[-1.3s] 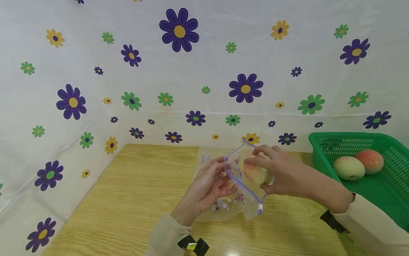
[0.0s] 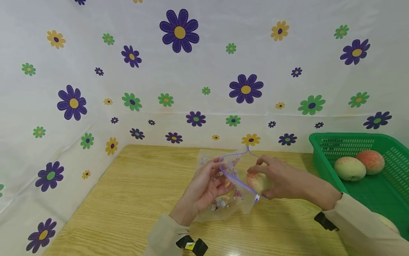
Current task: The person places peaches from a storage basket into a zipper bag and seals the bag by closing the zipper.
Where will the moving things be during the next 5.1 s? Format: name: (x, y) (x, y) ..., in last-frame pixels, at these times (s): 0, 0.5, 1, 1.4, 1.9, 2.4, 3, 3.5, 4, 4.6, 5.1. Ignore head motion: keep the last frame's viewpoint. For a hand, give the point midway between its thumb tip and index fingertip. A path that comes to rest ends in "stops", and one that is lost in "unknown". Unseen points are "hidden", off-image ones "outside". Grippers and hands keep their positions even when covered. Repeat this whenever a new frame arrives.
clear zipper bag with purple trim: (233, 185) (232, 185) (232, 185) (232, 183) (234, 178) (239, 183) (239, 185) (241, 186) (243, 187) stops
pink and yellow peach: (259, 181) (258, 182) (243, 182) (239, 183) (241, 184) (242, 186) (244, 187) (243, 187) (245, 188) stops
left hand: (214, 157) (213, 158) (213, 157) (215, 150) (217, 145) (220, 156) (218, 159) (219, 161) (225, 165) stops
right hand: (246, 182) (244, 182) (243, 180) (243, 178) (245, 175) (250, 180) (254, 177) (258, 175) (262, 174) (269, 171) (274, 171)

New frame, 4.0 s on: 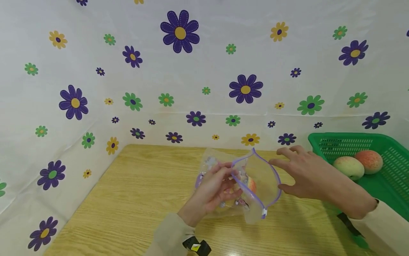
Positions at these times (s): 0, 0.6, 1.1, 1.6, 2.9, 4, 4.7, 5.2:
right hand: (262, 173) (269, 171) (273, 170) (285, 172) (312, 173) (332, 170) (330, 165) (329, 164)

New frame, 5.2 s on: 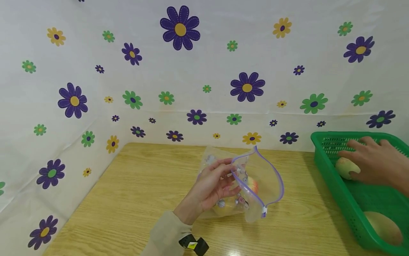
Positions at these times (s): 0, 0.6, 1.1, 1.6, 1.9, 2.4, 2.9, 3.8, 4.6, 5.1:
pale yellow peach with pink blush: (349, 168) (349, 168) (349, 168) (344, 169) (344, 170) (345, 172) (352, 172) hidden (364, 159) (362, 157)
right hand: (332, 164) (329, 166) (329, 166) (328, 167) (328, 167) (327, 172) (335, 164) (344, 162) stops

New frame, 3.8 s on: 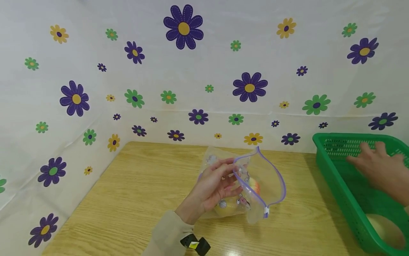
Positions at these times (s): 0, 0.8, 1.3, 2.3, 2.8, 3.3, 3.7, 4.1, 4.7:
pale yellow peach with pink blush: hidden (367, 160) (365, 159) (345, 155) (341, 154) (329, 158) (317, 161) (305, 161) (281, 167)
right hand: (346, 164) (347, 164) (346, 162) (327, 162) (322, 162) (311, 166) (299, 168) (288, 167) (266, 176)

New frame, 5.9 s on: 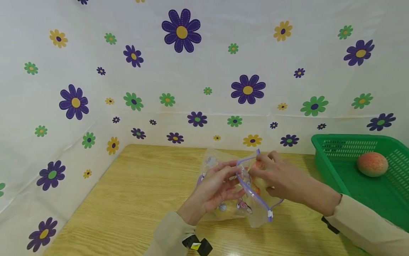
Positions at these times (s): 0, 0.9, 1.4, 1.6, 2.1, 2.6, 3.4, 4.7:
clear zipper bag with purple trim: (242, 188) (238, 188) (237, 188) (237, 187) (237, 188) (237, 187) (238, 185) (255, 182)
pale yellow peach with pink blush: (263, 175) (257, 171) (255, 165) (251, 163) (253, 166) (253, 167) (252, 166) (263, 171)
left hand: (230, 162) (228, 161) (228, 161) (228, 160) (227, 159) (225, 159) (223, 155) (239, 158)
right hand: (248, 179) (244, 171) (241, 166) (241, 164) (241, 165) (257, 165) (265, 173) (278, 174)

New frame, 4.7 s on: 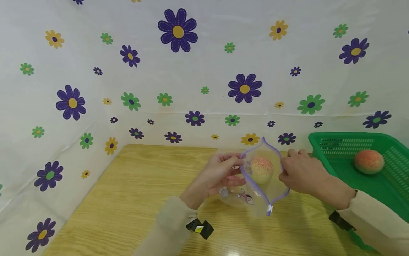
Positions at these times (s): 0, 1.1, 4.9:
clear zipper bag with purple trim: (252, 181) (247, 172) (242, 173)
pale yellow peach with pink blush: (260, 170) (254, 166) (250, 163)
left hand: (237, 157) (224, 143) (218, 146)
right hand: (275, 172) (317, 153) unknown

